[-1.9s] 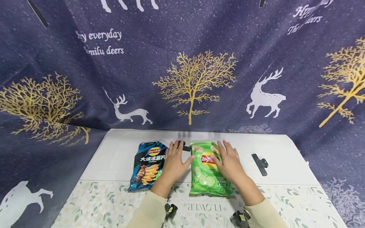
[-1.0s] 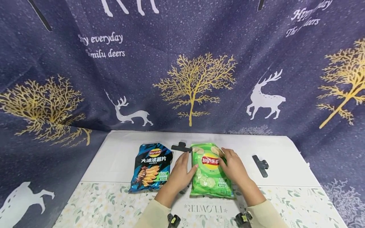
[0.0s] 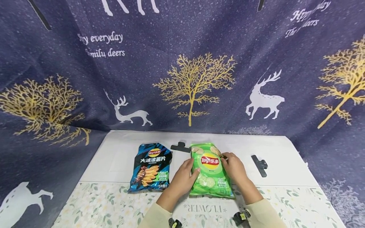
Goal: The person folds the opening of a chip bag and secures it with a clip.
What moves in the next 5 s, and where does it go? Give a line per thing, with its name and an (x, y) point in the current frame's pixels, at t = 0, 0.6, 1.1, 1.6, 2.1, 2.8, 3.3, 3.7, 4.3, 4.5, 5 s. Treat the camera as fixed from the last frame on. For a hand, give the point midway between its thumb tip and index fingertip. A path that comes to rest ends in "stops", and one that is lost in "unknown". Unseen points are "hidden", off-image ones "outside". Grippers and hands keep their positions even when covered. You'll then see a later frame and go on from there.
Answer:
left hand: (196, 163) (194, 159) (195, 150) (197, 144) (200, 139) (209, 139) stops
right hand: (222, 157) (224, 156) (224, 154) (223, 154) (221, 154) (219, 154) (217, 155) (221, 155) (221, 156) (222, 156) (231, 156)

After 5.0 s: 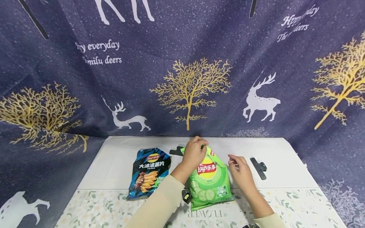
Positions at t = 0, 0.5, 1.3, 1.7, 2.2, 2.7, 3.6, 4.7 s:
right hand: (229, 158) (240, 159) (255, 162) (261, 163) (263, 165) (263, 166) (262, 165) (258, 165)

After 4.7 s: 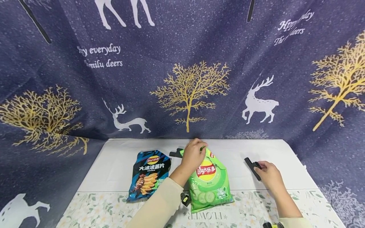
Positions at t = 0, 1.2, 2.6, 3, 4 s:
black bag clip: (253, 168) (238, 164) (226, 161) (224, 160) (220, 158)
right hand: (258, 166) (240, 161) (229, 160) (229, 159) (223, 156)

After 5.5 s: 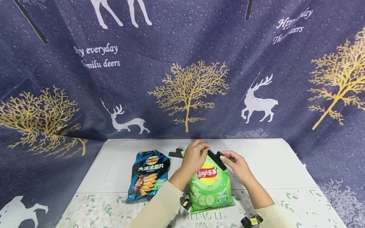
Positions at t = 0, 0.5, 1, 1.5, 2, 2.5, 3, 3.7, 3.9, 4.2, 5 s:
green Lay's chip bag: (208, 179) (209, 179) (208, 179) (209, 179) (212, 177) (217, 174) (221, 171) (224, 169) stops
black bag clip: (217, 160) (218, 159) (218, 159) (218, 159) (221, 157) (227, 156) (231, 153) stops
left hand: (209, 148) (209, 148) (209, 148) (205, 146) (200, 143) (196, 144) (198, 152) (205, 163) (207, 166) (209, 169) (211, 172)
right hand: (220, 156) (221, 160) (221, 165) (222, 165) (226, 163) (232, 160) (237, 158) (241, 156) stops

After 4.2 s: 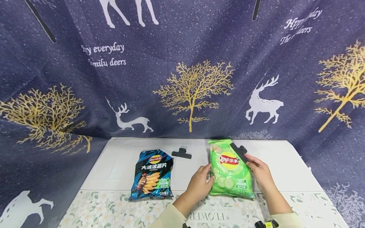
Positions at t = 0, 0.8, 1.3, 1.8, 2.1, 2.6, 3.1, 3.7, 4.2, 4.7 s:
left hand: (212, 170) (215, 173) (215, 174) (215, 174) (215, 174) (215, 174) (214, 172) (213, 170) (205, 165) (200, 164)
right hand: (246, 158) (245, 159) (244, 161) (244, 161) (244, 161) (245, 160) (248, 157) (244, 155) (236, 156) (229, 159)

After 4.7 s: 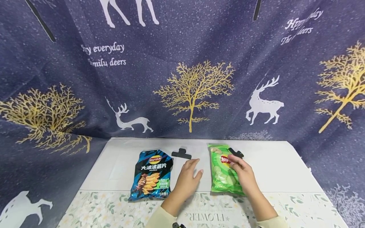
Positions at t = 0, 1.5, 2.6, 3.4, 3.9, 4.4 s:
left hand: (200, 164) (183, 157) (164, 153) (152, 155) (145, 157) (142, 159)
right hand: (230, 160) (211, 162) (199, 167) (191, 170) (186, 171) (181, 173)

